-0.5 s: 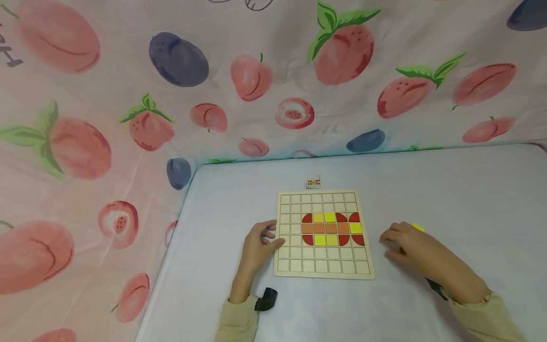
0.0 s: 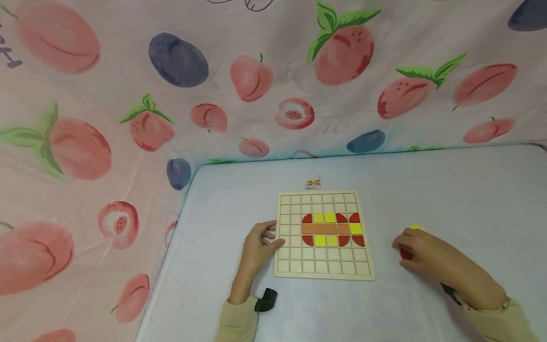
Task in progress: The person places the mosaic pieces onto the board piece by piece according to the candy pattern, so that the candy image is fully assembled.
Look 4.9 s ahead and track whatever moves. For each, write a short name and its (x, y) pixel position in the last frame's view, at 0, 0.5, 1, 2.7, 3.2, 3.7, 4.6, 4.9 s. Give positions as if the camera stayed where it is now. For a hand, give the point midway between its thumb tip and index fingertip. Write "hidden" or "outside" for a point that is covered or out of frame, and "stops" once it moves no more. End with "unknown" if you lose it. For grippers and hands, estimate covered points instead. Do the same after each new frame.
red quarter-circle mosaic piece: (406, 254) (406, 253) (406, 254) (347, 224) (331, 221) (318, 220) (300, 220) (298, 219)
right hand: (397, 258) (402, 259) (402, 259) (342, 230) (330, 223) (316, 223) (298, 218) (296, 217)

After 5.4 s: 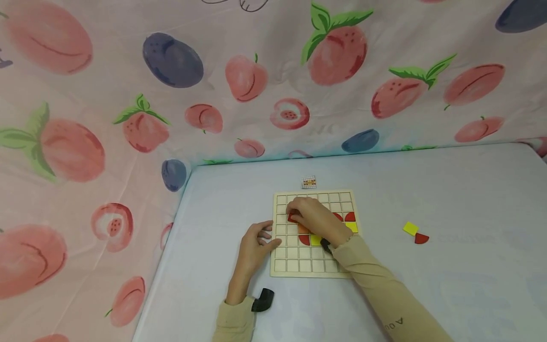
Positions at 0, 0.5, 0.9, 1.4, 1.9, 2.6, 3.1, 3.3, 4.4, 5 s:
right hand: (289, 217) (288, 217) (289, 217) (292, 218) (303, 222) (326, 224) (341, 226) (356, 225) (388, 227) (398, 231)

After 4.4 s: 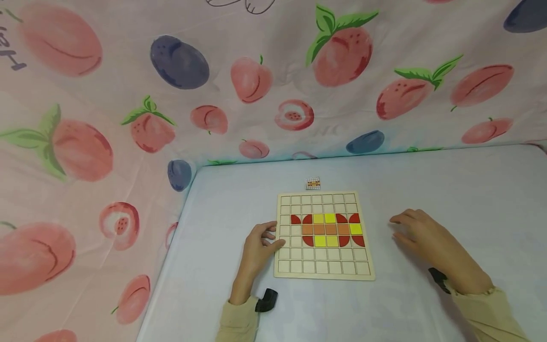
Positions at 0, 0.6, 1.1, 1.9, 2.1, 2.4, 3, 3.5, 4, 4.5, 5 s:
yellow square mosaic piece: (416, 231) (416, 231) (416, 231) (415, 229) (412, 226) (407, 227) (379, 223) (358, 221) (340, 219) (321, 221) (306, 224)
right hand: (392, 229) (403, 233) (408, 235) (413, 231) (411, 229) (407, 226) (379, 222) (358, 218) (340, 217) (322, 218) (306, 221)

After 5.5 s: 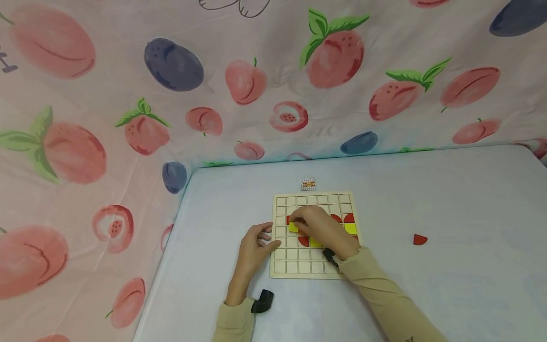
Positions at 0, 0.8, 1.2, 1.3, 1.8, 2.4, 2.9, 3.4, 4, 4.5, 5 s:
right hand: (293, 224) (292, 230) (292, 231) (292, 231) (295, 229) (314, 230) (334, 231) (355, 232) (379, 233) (396, 238) (410, 242)

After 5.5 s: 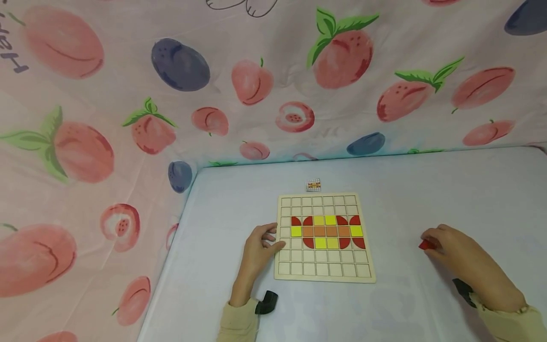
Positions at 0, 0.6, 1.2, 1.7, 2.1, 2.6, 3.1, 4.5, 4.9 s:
red quarter-circle mosaic piece: (426, 245) (419, 244) (398, 239) (385, 233) (368, 231) (347, 231) (331, 234) (296, 242) (296, 243)
right hand: (424, 247) (420, 248) (399, 244) (383, 236) (367, 235) (346, 235) (331, 236) (296, 241) (295, 242)

